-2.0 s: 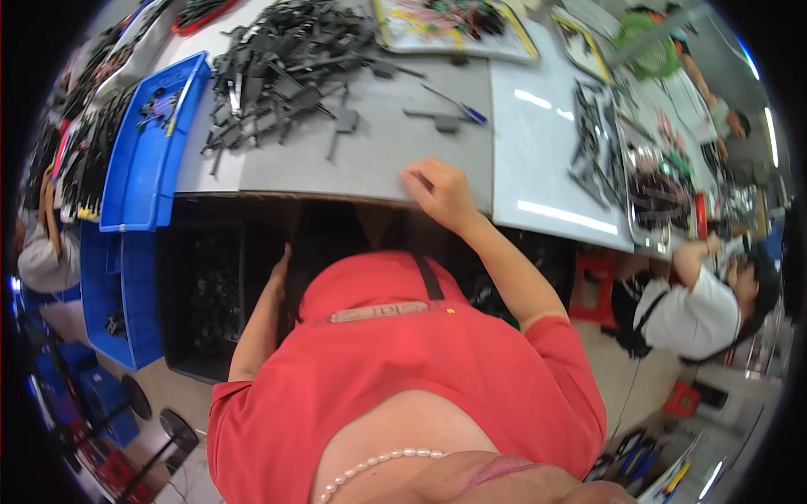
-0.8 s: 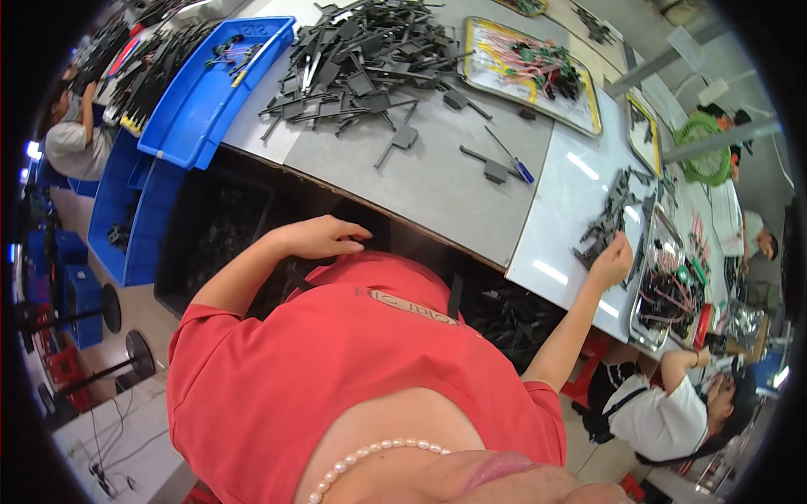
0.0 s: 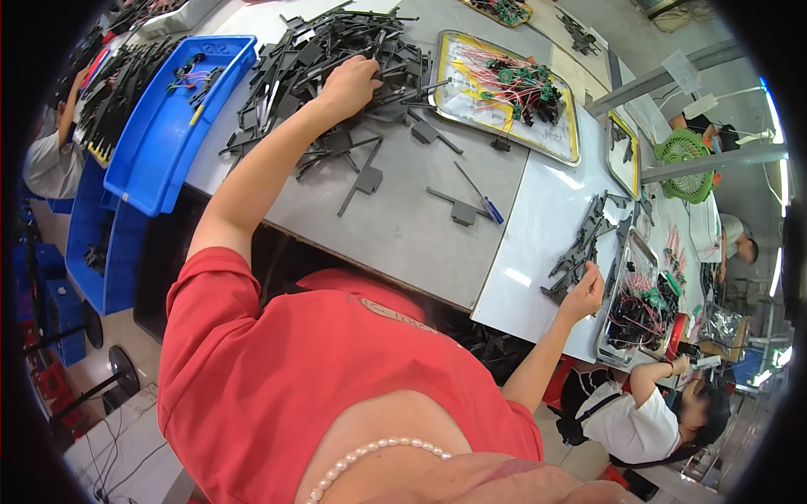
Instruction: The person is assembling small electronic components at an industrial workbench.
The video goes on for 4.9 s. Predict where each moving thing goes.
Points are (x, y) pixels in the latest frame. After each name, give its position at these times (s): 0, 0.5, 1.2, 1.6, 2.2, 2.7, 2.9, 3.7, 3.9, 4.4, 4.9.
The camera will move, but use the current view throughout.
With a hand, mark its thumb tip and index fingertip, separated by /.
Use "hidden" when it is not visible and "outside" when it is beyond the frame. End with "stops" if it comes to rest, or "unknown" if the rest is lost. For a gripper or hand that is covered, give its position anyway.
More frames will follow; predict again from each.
dark gray plastic rod with square housing: (371, 66) (373, 56) (401, 151) (390, 138) (477, 192) (445, 215) (441, 219) (431, 230) (437, 230) (431, 228) (420, 235)
red and white wire harness with green circuit boards: hidden (517, 99) (448, 191) (446, 178) (467, 180) (449, 207) (445, 210) (439, 220) (418, 166) (412, 164) (421, 221)
left hand: (378, 80)/(373, 72) (369, 65)/(378, 57) (405, 144)/(416, 143) (391, 111)/(409, 118) (505, 163)/(519, 184) (487, 190)/(491, 212) (488, 196)/(493, 217) (476, 209)/(479, 227) (473, 207)/(477, 220) (474, 196)/(481, 211) (465, 201)/(467, 225)
right hand: (595, 269)/(591, 263) (520, 110)/(517, 107) (488, 146)/(486, 145) (452, 126)/(451, 123) (531, 168)/(532, 154) (509, 202)/(505, 187) (508, 209)/(499, 191) (502, 223)/(491, 208) (495, 206)/(493, 200) (491, 201)/(489, 194) (478, 215)/(478, 203)

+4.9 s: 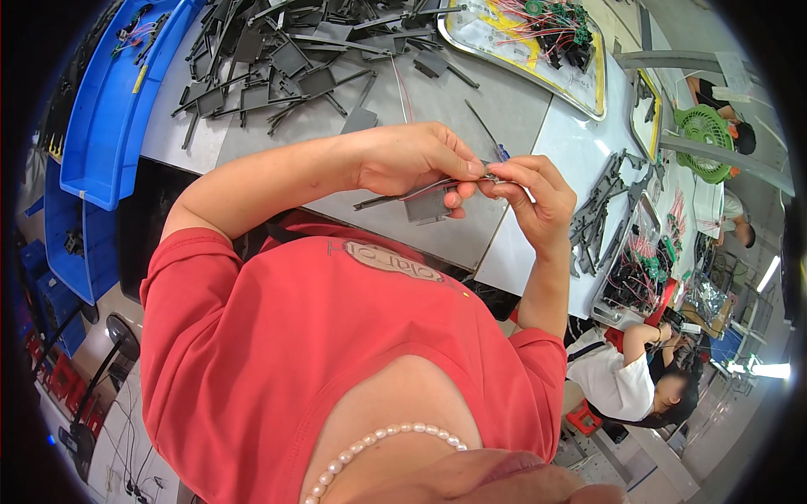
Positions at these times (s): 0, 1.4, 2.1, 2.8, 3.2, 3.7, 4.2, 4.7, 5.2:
dark gray plastic rod with square housing: (425, 202) (483, 174) (452, 160) (446, 143) (477, 171) (482, 174) (461, 173) (473, 177) (472, 185)
red and white wire harness with green circuit boards: (429, 188) (429, 125) (466, 172) (450, 168) (416, 134) (415, 132) (441, 197) (443, 207) (441, 211)
blue-handled screwdriver: (492, 137) (492, 137) (491, 117) (479, 159) (535, 165) (547, 165) (518, 172) (514, 178) (515, 181)
left hand: (485, 166)/(484, 194) (490, 178)/(497, 172) (464, 148)/(477, 146) (456, 146)/(468, 141) (497, 182)/(503, 177) (501, 191)/(497, 181) (476, 167)/(494, 166) (468, 180)/(488, 174) (467, 188)/(492, 184)
right hand: (497, 179)/(499, 167) (510, 165)/(504, 169) (494, 130)/(500, 119) (488, 169)/(479, 129) (511, 160)/(509, 158) (524, 159)/(525, 167) (505, 155)/(501, 133) (490, 171)/(495, 154) (491, 173)/(491, 158)

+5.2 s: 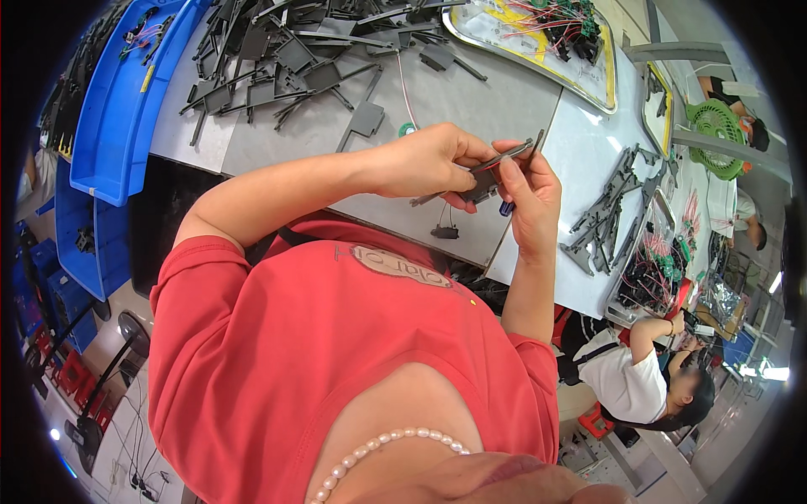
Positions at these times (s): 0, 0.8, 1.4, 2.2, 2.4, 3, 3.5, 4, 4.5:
dark gray plastic rod with square housing: (480, 178) (475, 180) (491, 168) (565, 166) (525, 160) (422, 163) (417, 108) (452, 173) (439, 182)
red and white wire harness with green circuit boards: (449, 204) (446, 205) (448, 201) (487, 177) (463, 167) (444, 140) (385, 146) (489, 158) (457, 175)
blue-handled screwdriver: (525, 174) (520, 171) (539, 190) (552, 241) (550, 230) (549, 178) (555, 159) (559, 147) (541, 163)
left hand: (475, 180)/(502, 176) (478, 177)/(500, 177) (475, 173)/(492, 167) (471, 118)/(494, 157) (490, 194)/(510, 166) (459, 152)/(464, 183) (445, 87)/(497, 35) (515, 144)/(513, 162) (502, 163)/(499, 168)
right hand: (500, 164)/(499, 150) (489, 169)/(493, 147) (516, 174)/(519, 153) (576, 205)/(571, 192) (548, 198)/(541, 180) (496, 146)/(490, 124) (497, 207)/(508, 180) (542, 129)/(533, 125) (511, 150)/(515, 143)

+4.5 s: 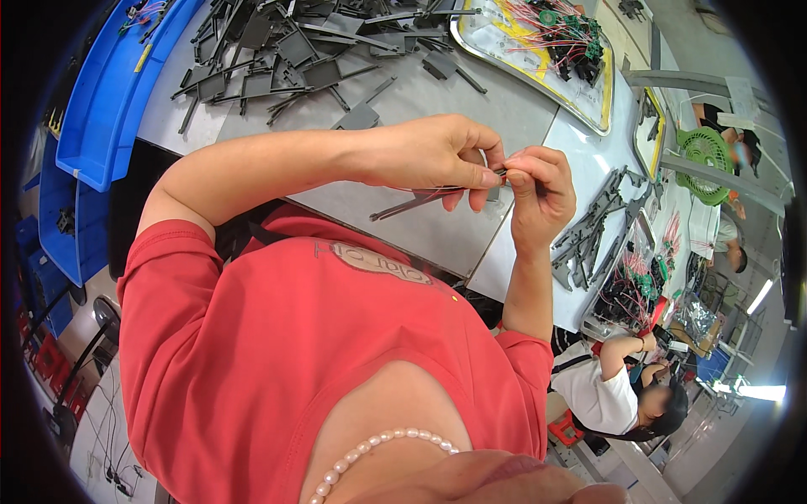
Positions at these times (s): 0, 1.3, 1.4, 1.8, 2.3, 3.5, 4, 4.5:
dark gray plastic rod with square housing: (432, 194) (417, 205) (416, 208) (416, 203) (478, 181) (468, 178) (463, 173) (468, 167)
red and white wire harness with green circuit boards: (451, 189) (442, 202) (488, 193) (432, 201) (362, 154) (354, 154) stops
blue-handled screwdriver: (536, 184) (530, 211) (532, 207) (528, 205) (523, 203) (498, 199) (499, 191) (539, 186)
left hand: (498, 182)/(493, 186) (493, 198)/(483, 205) (494, 196)/(487, 203) (490, 197)/(479, 209) (488, 188)/(488, 184) (468, 184)/(472, 180) (468, 181)/(475, 176) (487, 186)/(510, 127)
right hand: (508, 169)/(512, 162) (494, 188)/(513, 186) (496, 184)/(512, 184) (496, 188)/(501, 189) (509, 179)/(501, 179) (503, 169)/(485, 164) (498, 195)/(497, 160) (534, 163)/(521, 161)

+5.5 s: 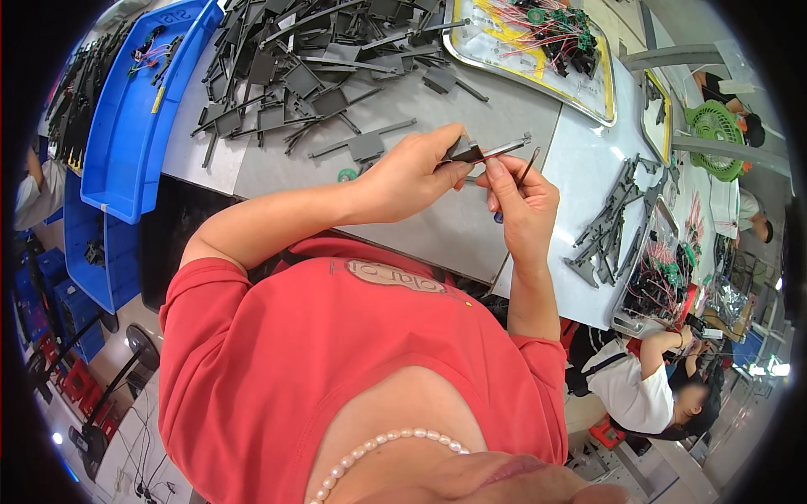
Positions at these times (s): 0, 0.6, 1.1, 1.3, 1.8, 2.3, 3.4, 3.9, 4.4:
dark gray plastic rod with square housing: (467, 152) (461, 148) (456, 144) (456, 143) (456, 145) (452, 117) (509, 140) (494, 169) (454, 129)
red and white wire harness with green circuit boards: (349, 175) (348, 173) (344, 171) (341, 172) (339, 174) (375, 186) (505, 148) (460, 185) (421, 170)
blue-handled screwdriver: (518, 184) (504, 188) (486, 213) (485, 211) (485, 209) (516, 192) (549, 195) (533, 210) (626, 232)
left hand: (465, 166)/(456, 164) (472, 162)/(463, 158) (467, 154)/(471, 145) (461, 156)/(466, 149) (462, 155)/(467, 144) (467, 138)/(475, 124) (482, 163)/(485, 124) (522, 161)/(514, 177) (468, 119)/(476, 134)
right hand: (497, 164)/(486, 159) (489, 167)/(478, 150) (486, 191)/(473, 158) (484, 194)/(473, 159) (482, 187)/(466, 157) (479, 178)/(474, 157) (526, 177)/(518, 171) (515, 196)/(508, 192) (615, 214)/(616, 223)

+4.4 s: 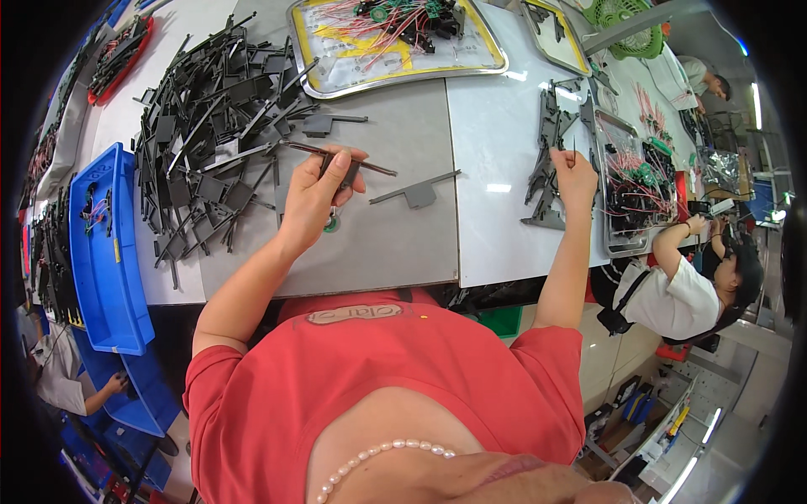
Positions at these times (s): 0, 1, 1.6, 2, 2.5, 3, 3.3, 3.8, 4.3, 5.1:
dark gray plastic rod with square housing: (340, 166) (315, 171) (322, 173) (330, 184) (341, 189) (334, 191) (330, 192) (331, 191) (347, 200) (368, 184)
red and white wire harness with green circuit boards: (332, 217) hidden (327, 177) hidden hidden hidden hidden hidden (314, 190) (355, 180)
blue-handled screwdriver: (575, 161) (369, 196) (445, 191) (447, 193) (449, 197) (449, 199) (440, 196) (443, 191) (368, 206) (401, 169)
long gray plastic cover piece: (555, 157) (303, 201) (345, 194) (336, 192) (344, 195) (334, 198) (335, 199) (334, 196) (340, 200) (378, 179)
left hand: (346, 152)/(365, 159) (348, 177)/(347, 171) (345, 184)/(345, 165) (355, 200)/(358, 176) (359, 208)/(366, 181) (355, 211)/(361, 181) (353, 215)/(359, 184) (353, 205)/(362, 184) (378, 223)/(381, 213) (359, 180)/(364, 199)
right hand: (555, 150)/(562, 158) (327, 203)/(316, 174) (413, 176)/(418, 172) unknown

